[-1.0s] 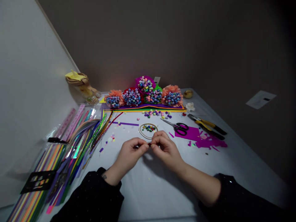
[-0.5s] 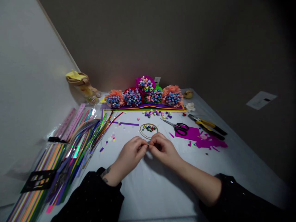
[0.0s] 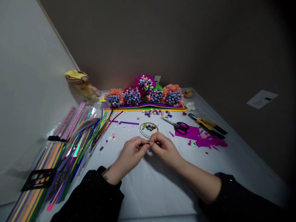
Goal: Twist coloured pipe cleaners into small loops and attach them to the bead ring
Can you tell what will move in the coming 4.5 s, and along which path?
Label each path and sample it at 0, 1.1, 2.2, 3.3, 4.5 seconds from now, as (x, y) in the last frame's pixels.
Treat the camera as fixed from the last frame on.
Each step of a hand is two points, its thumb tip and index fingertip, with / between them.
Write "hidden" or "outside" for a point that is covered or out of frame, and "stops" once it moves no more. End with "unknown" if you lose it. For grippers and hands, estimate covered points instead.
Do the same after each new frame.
black-handled scissors: (177, 126) (173, 126) (148, 143) (149, 145) (165, 126)
small dark red folded strip: (149, 143) (137, 134) (133, 131) (133, 132) (145, 147)
left hand: (148, 146)/(149, 148) (137, 134)/(137, 137) (133, 132)/(133, 134) (133, 132)/(133, 134) (147, 145)/(145, 150)
right hand: (152, 143)/(153, 146) (173, 129)/(174, 128) (151, 151)/(154, 149) (150, 153)/(154, 151) (165, 131)/(164, 134)

